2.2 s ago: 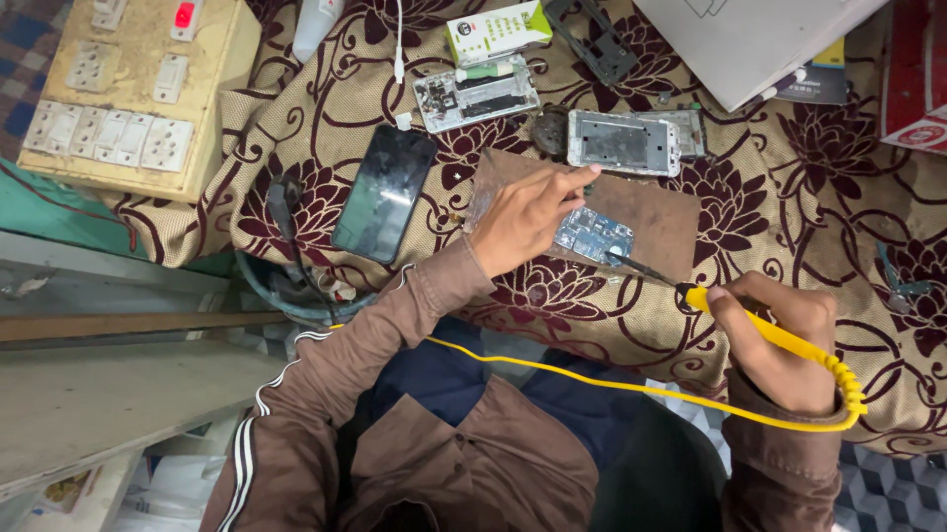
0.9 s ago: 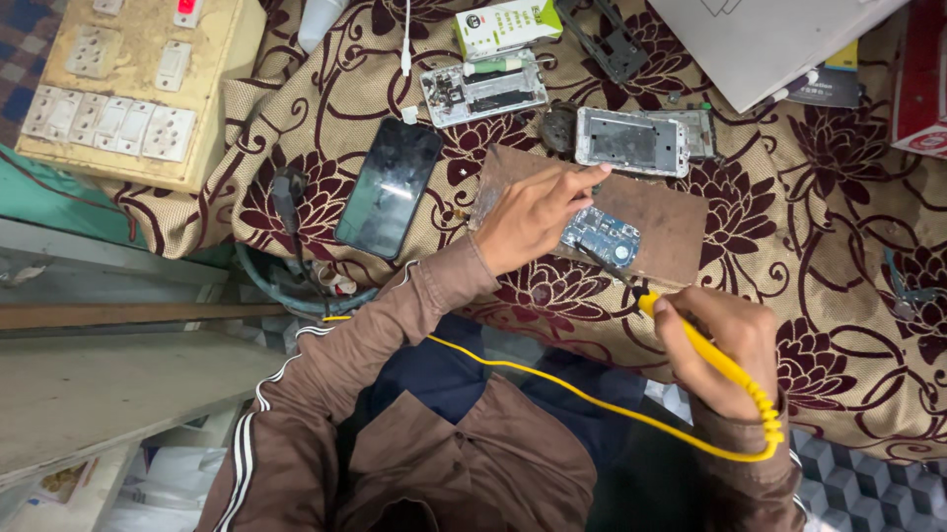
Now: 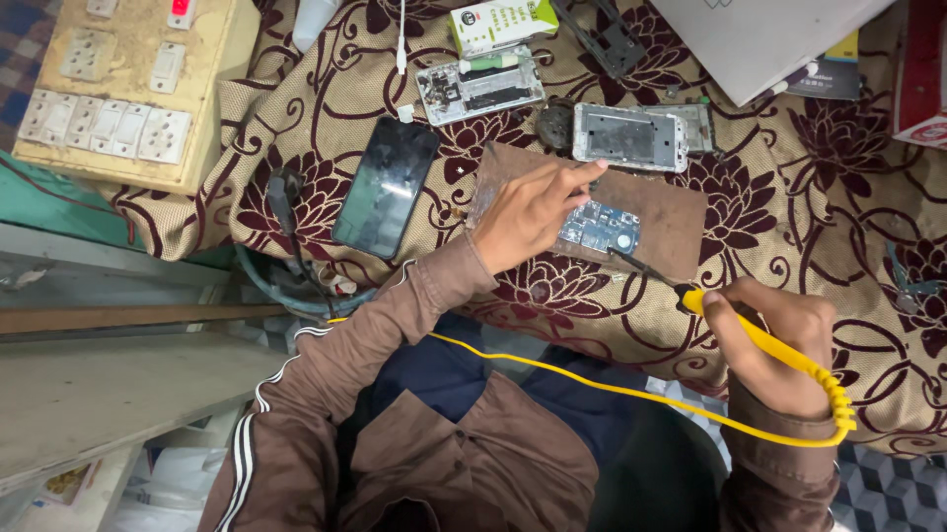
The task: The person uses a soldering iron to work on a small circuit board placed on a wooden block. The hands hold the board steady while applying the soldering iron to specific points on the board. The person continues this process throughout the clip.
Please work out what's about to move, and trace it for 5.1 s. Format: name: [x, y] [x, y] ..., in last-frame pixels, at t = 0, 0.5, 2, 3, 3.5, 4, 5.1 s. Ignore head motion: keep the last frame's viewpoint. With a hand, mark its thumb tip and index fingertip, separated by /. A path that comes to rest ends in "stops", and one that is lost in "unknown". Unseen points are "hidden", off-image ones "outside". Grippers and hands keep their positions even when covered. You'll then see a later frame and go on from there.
yellow soldering iron: [710, 309] [715, 303] [711, 303] [709, 300] [714, 292] [696, 290] [677, 303]
left hand: [576, 199]/[599, 161] [576, 199]/[597, 160] [572, 198]/[562, 169] [569, 200]/[597, 159] [565, 196]/[594, 155] [576, 193]/[572, 162] [585, 200]/[578, 154]
right hand: [705, 303]/[711, 305] [708, 310]/[701, 300] [705, 301]/[701, 297] [701, 302]/[703, 295] [709, 280]/[710, 286] [688, 279]/[691, 285] [673, 293]/[672, 292]

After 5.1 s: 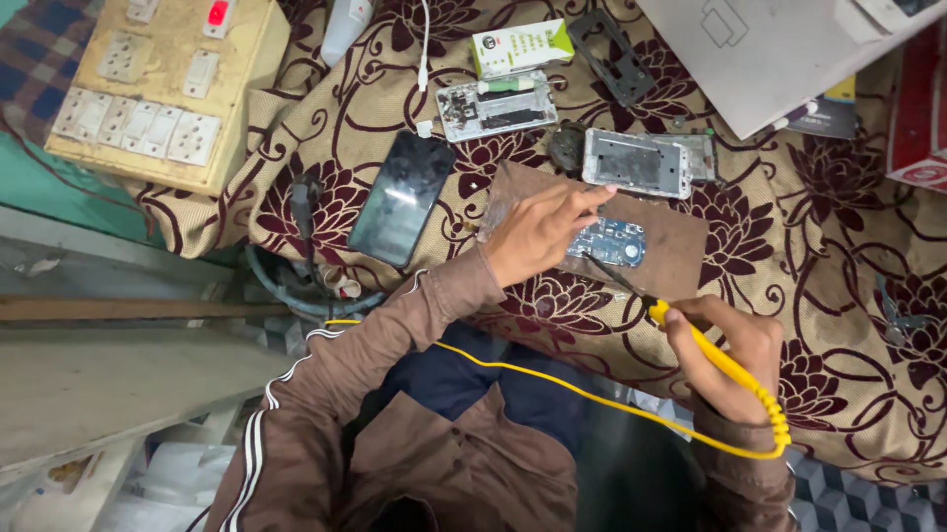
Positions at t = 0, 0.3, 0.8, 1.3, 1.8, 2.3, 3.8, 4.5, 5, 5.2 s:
yellow soldering iron: [675, 324] [657, 343] [625, 351] [623, 351] [642, 319] [627, 343] [604, 363] [603, 362] [622, 349] [610, 350]
left hand: [589, 218]/[586, 176] [578, 223]/[599, 189] [584, 232]/[615, 198] [579, 229]/[618, 193] [576, 217]/[596, 181] [578, 219]/[602, 179] [587, 224]/[605, 188] stops
right hand: [671, 314]/[670, 313] [651, 338]/[655, 328] [620, 343]/[627, 334] [616, 341]/[627, 344] [636, 300]/[643, 318] [626, 328]/[629, 344] [604, 351]/[610, 348] [605, 348]/[609, 353] [622, 335]/[625, 352] [608, 329]/[614, 348]

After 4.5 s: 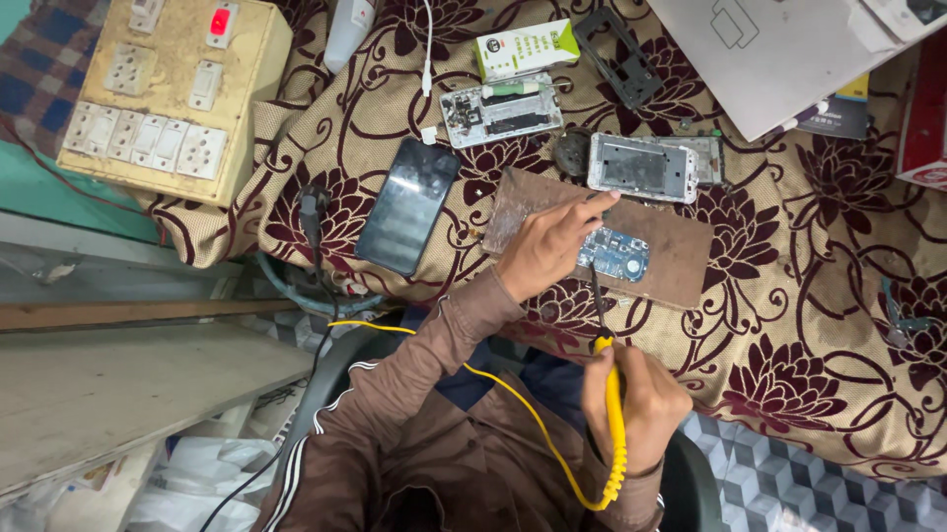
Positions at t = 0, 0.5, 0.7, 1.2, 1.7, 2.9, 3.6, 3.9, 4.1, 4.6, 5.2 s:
yellow soldering iron: [607, 362] [626, 351] [614, 351] [613, 349] [619, 350] [603, 349] [691, 284] [694, 315] [701, 324] [704, 322] [697, 327]
left hand: [588, 226]/[611, 191] [588, 224]/[612, 190] [591, 226]/[611, 197] [591, 225]/[608, 189] [591, 225]/[608, 194] [594, 226]/[617, 194] [586, 219]/[609, 183] [588, 227]/[614, 191] [587, 229]/[610, 196] [589, 230]/[584, 193] [591, 234]/[607, 202]
right hand: [609, 349]/[613, 354] [626, 337]/[629, 353] [612, 331]/[618, 350] [609, 330]/[617, 352] [618, 331]/[623, 350] [607, 335]/[610, 338] [678, 281]/[683, 282] [682, 312]/[686, 308] [692, 316]/[690, 315] [703, 313]/[695, 308] [693, 320]/[687, 304]

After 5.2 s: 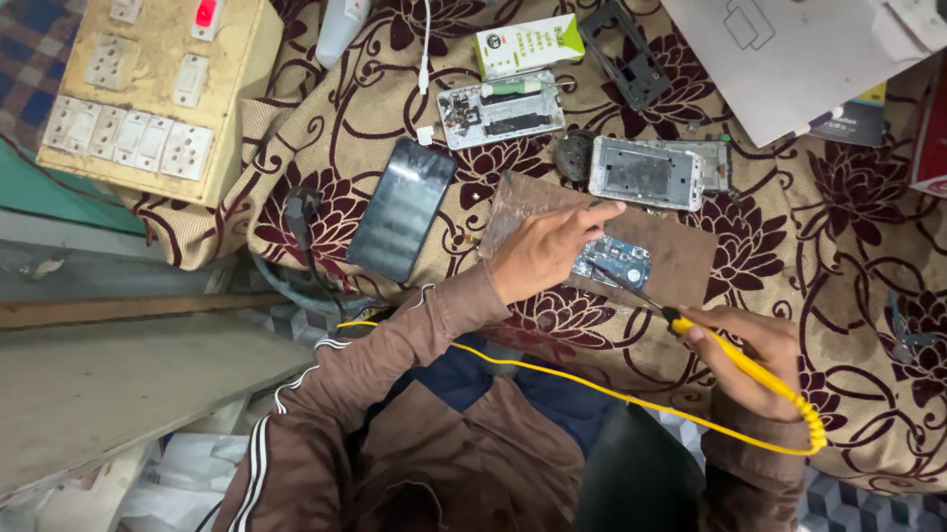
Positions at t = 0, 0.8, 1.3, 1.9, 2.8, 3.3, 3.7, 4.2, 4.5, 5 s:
yellow soldering iron: [697, 335] [695, 341] [683, 341] [677, 340] [690, 337] [699, 332] [702, 331] [689, 339] stops
left hand: [592, 236]/[609, 205] [595, 231]/[604, 196] [592, 232]/[585, 201] [596, 232]/[611, 196] [595, 232]/[611, 201] [591, 230]/[611, 197] [589, 230]/[611, 202] [592, 226]/[607, 192] [590, 225]/[600, 192] [588, 227]/[611, 195]
right hand: [693, 328]/[687, 312] [693, 334]/[682, 316] [673, 342]/[674, 321] [645, 342]/[651, 317] [661, 321]/[665, 318] [670, 313]/[668, 321] [673, 308]/[672, 324] [655, 317]/[661, 319] [658, 325]/[663, 326] [652, 317]/[657, 323]

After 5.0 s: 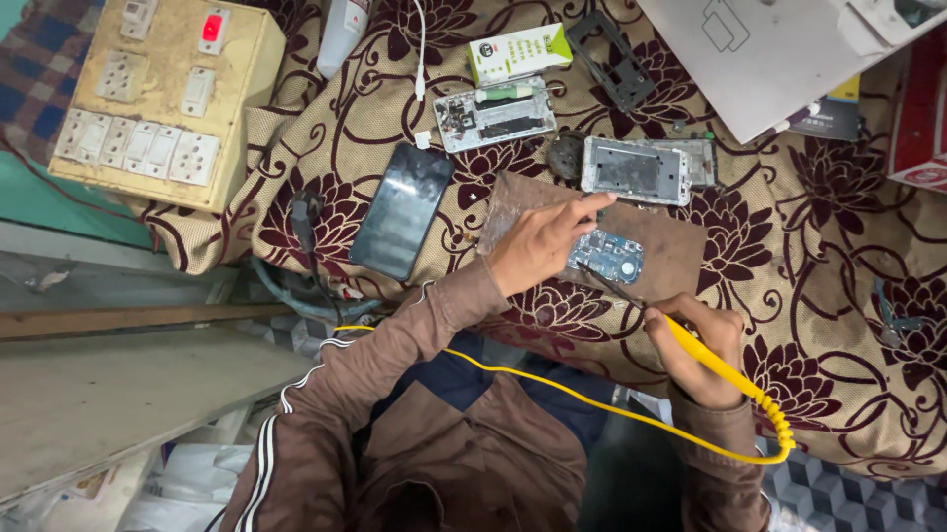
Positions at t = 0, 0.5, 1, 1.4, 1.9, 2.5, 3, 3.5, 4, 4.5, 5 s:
yellow soldering iron: [678, 332] [662, 342] [672, 337] [666, 340] [668, 340] [675, 340] [675, 340] [664, 340] [656, 343] [670, 336] [665, 338]
right hand: [647, 312]/[653, 318] [637, 321]/[640, 318] [646, 316]/[645, 319] [641, 322]/[645, 325] [640, 327]/[645, 321] [647, 324]/[652, 319] [648, 321]/[654, 314] [639, 321]/[642, 314] [629, 332]/[639, 324] [640, 315]/[642, 315] [637, 318]/[641, 315]

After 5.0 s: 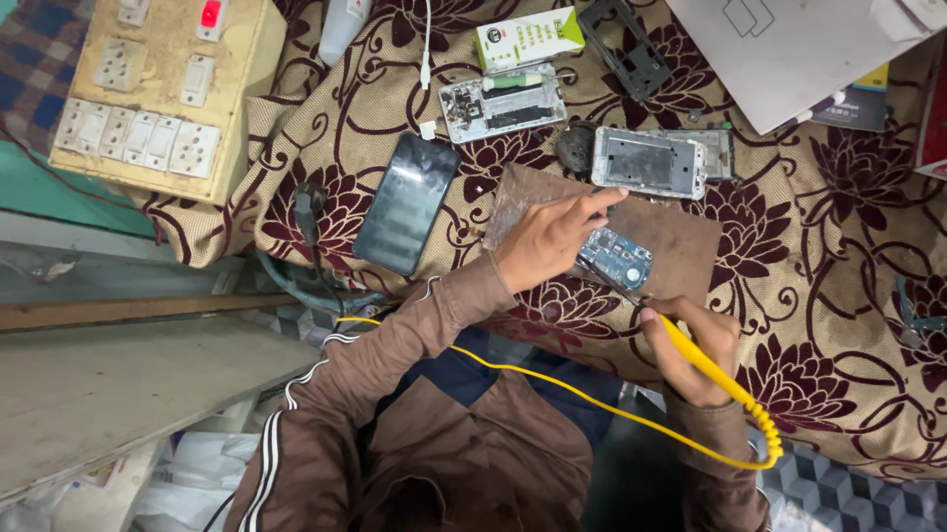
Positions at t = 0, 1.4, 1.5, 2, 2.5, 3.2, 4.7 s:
yellow soldering iron: [675, 334] [678, 327] [686, 327] [698, 324] [690, 315] [704, 317] [694, 310]
right hand: [646, 314]/[650, 311] [654, 309]/[655, 310] [658, 308]/[660, 307] [671, 298]/[676, 300] [661, 315]/[676, 290] [690, 319]/[695, 298] [688, 303]/[685, 296]

